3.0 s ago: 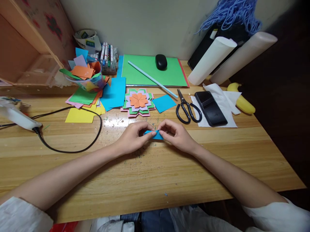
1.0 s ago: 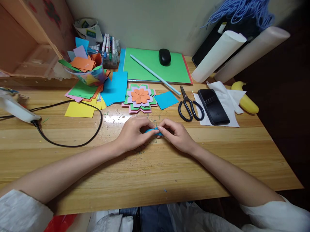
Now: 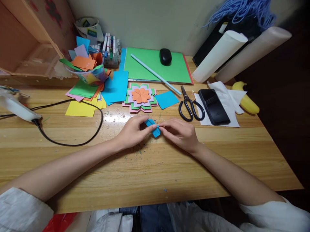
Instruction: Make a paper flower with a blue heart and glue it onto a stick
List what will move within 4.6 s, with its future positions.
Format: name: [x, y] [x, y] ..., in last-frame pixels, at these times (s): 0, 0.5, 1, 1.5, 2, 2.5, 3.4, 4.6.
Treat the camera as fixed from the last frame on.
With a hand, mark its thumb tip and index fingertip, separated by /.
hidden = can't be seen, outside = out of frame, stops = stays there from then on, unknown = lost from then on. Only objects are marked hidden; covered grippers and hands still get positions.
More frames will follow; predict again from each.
small folded blue paper: [154, 128] [153, 129] [153, 132] [155, 130] [158, 129] [158, 129] [157, 134] [155, 132]
left hand: [157, 125]/[153, 129] [157, 127]/[152, 130] [157, 131]/[155, 133] [158, 128]/[157, 131] [155, 123]/[157, 124] [156, 126]/[156, 126] [158, 133]/[155, 135] [156, 128]/[154, 134]

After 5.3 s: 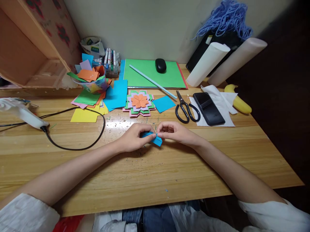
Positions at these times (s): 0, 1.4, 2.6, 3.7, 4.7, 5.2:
small folded blue paper: [155, 139] [154, 136] [152, 135] [153, 135] [155, 132] [156, 133]
left hand: [157, 136]/[154, 141] [157, 133]/[154, 136] [155, 132]/[153, 134] [156, 131]/[155, 134] [154, 127]/[153, 133] [155, 127]/[154, 134]

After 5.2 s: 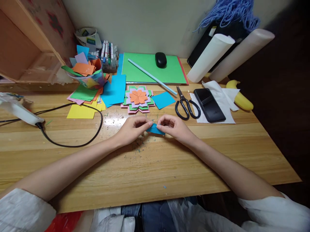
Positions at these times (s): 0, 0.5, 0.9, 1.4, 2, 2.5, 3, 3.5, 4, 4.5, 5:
small folded blue paper: [155, 130] [155, 132] [156, 134] [155, 137] [155, 141] [154, 135] [152, 136] [153, 137] [153, 137] [154, 135] [157, 134]
left hand: [154, 124]/[153, 131] [155, 126]/[149, 134] [158, 130]/[153, 134] [156, 132]/[152, 135] [156, 135]/[152, 139] [154, 128]/[151, 132] [153, 131]/[151, 135] [153, 134]/[152, 136] [151, 134]/[152, 136] [153, 131]/[152, 134] [156, 131]/[151, 135]
right hand: [156, 128]/[159, 127] [156, 130]/[159, 129] [157, 132]/[159, 130] [156, 134]/[159, 133] [156, 139]/[157, 137] [155, 133]/[158, 132] [155, 134]/[157, 134] [155, 135]/[156, 134] [155, 136]/[156, 134] [156, 133]/[157, 132] [155, 131]/[156, 130]

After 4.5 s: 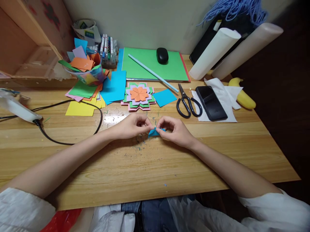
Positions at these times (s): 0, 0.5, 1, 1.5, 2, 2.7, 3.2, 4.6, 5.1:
small folded blue paper: [155, 133] [158, 132] [158, 131] [152, 130] [154, 130] [155, 125] [154, 124] [153, 126] [153, 127]
left hand: [154, 129]/[152, 133] [157, 129]/[152, 133] [154, 128]/[150, 131] [155, 125]/[154, 127] [155, 124]/[154, 128] [157, 119]/[156, 123] [155, 121]/[153, 124] [157, 126]/[153, 130] [157, 126]/[152, 131]
right hand: [156, 131]/[158, 130] [156, 129]/[157, 128] [159, 123]/[157, 127] [155, 126]/[157, 126] [157, 124]/[155, 122] [163, 125]/[152, 117] [159, 122]/[156, 119] [156, 125]/[158, 126] [157, 126]/[157, 123]

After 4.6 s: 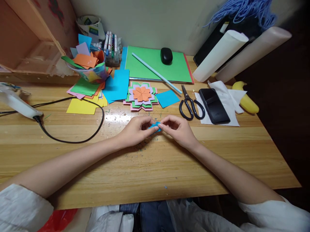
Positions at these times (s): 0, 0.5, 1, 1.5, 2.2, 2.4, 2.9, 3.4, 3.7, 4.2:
small folded blue paper: [155, 127] [156, 128] [155, 128] [155, 128] [154, 126] [153, 126] [156, 133] [156, 126] stops

